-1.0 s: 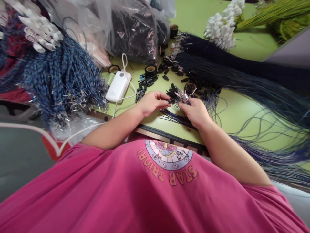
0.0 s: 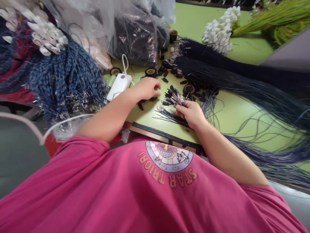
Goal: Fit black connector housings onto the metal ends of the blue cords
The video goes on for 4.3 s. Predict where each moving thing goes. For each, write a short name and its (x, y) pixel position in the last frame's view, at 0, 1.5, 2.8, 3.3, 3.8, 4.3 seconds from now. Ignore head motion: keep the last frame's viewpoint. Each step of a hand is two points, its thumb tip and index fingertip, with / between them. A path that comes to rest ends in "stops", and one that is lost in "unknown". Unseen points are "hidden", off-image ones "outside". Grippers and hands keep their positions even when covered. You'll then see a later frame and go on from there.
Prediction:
bundle of blue cords with metal ends: (181, 102) (179, 106) (185, 102) (181, 103) (174, 109) (173, 112)
left hand: (161, 95)/(162, 91) (168, 110)/(170, 107) (168, 106)/(170, 103) (171, 109)/(174, 106) (173, 93)/(176, 91) (151, 96)/(150, 93)
right hand: (175, 106)/(178, 112) (173, 110)/(172, 111) (177, 107)/(178, 108) (176, 108)/(178, 112) (176, 113)/(173, 114) (172, 115)/(174, 118)

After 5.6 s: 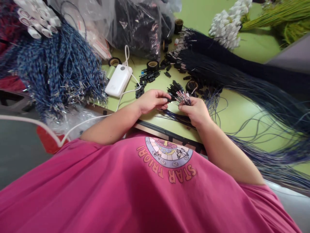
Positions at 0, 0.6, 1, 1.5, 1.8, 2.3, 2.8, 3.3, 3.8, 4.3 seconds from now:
bundle of blue cords with metal ends: (185, 100) (185, 99) (183, 102) (180, 104) (180, 101) (179, 103) (192, 97) (190, 96) (191, 95) (175, 107)
left hand: (167, 101)/(170, 99) (168, 103)/(170, 101) (170, 105)/(172, 103) (171, 109)/(174, 105) (162, 116)/(166, 114) (163, 115)/(167, 113) (170, 103)/(173, 99) (171, 105)/(173, 100) (172, 101)/(174, 98) (157, 70)/(155, 59)
right hand: (180, 107)/(180, 107) (179, 107)/(179, 106) (176, 109)/(178, 108) (174, 111)/(174, 109) (175, 107)/(177, 110) (174, 110)/(173, 110) (184, 103)/(185, 105) (184, 104)/(189, 107) (186, 99)/(186, 104) (173, 108)/(178, 113)

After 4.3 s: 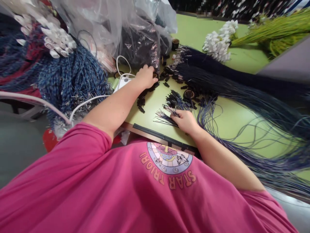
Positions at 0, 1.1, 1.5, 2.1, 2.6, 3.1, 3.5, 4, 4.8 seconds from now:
bundle of blue cords with metal ends: (173, 114) (178, 108) (177, 110) (181, 108) (181, 109) (180, 109) (179, 110) stops
pile of black connector housings: (149, 87) (145, 107) (144, 108) (137, 103) stops
left hand: (156, 81)/(155, 71) (151, 105)/(153, 100) (154, 106)/(156, 105) (165, 108)/(168, 106) (165, 115)/(169, 112) (166, 117)/(170, 114) (164, 113)/(169, 110) (164, 113)/(169, 111) (167, 118)/(170, 116)
right hand: (172, 115)/(176, 120) (175, 116)/(177, 116) (178, 120)/(177, 118) (177, 117)/(177, 116) (177, 118)/(176, 117) (175, 114)/(175, 117) (174, 115)/(176, 118) stops

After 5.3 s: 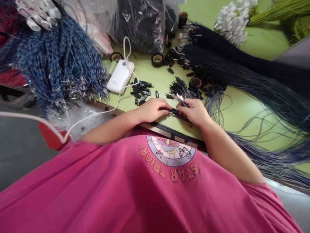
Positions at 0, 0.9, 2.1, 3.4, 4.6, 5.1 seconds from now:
bundle of blue cords with metal ends: (182, 101) (189, 97) (190, 92) (185, 99) (183, 99) (179, 102)
left hand: (169, 113)/(172, 110) (171, 105)/(175, 102) (176, 96)/(180, 94) (167, 100)/(167, 96) (169, 107)/(169, 104) (165, 116)/(165, 113)
right hand: (178, 106)/(179, 110) (181, 102)/(181, 103) (188, 99)/(189, 102) (182, 106)/(185, 109) (179, 105)/(181, 108) (175, 108)/(175, 110)

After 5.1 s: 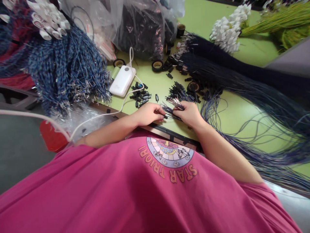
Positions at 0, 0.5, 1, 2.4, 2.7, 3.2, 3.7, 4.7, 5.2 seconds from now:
bundle of blue cords with metal ends: (178, 105) (184, 101) (187, 101) (181, 101) (180, 103) (184, 102) (180, 106) (174, 108) (183, 103)
left hand: (164, 118)/(165, 115) (168, 105)/(169, 101) (169, 104)/(170, 100) (159, 96)/(164, 94) (159, 99)/(165, 96) (168, 107)/(172, 102) (174, 112)/(176, 108) (161, 114)/(163, 111) (165, 109)/(167, 106)
right hand: (174, 111)/(174, 113) (178, 106)/(177, 106) (182, 108)/(181, 109) (181, 110)/(177, 110) (179, 111)/(181, 112) (180, 110)/(180, 111) (178, 111)/(179, 114) (175, 112)/(174, 113) (177, 108)/(175, 107)

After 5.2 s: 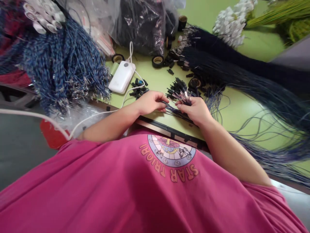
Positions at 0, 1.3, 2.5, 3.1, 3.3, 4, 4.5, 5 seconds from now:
bundle of blue cords with metal ends: (185, 100) (185, 99) (180, 103) (185, 100) (184, 99) (180, 102) (178, 104) (177, 104)
left hand: (166, 106)/(168, 103) (174, 106)/(176, 102) (167, 106)/(169, 105) (171, 105)/(173, 103) (172, 106)/(174, 103) (173, 108)/(174, 106) (172, 112)/(175, 110) (165, 115)/(167, 113)
right hand: (178, 105)/(177, 105) (180, 104)/(182, 108) (181, 113)/(181, 114) (180, 110)/(183, 112) (180, 109)/(183, 112) (178, 111)/(180, 116) (176, 112)/(179, 117) (177, 108)/(176, 111)

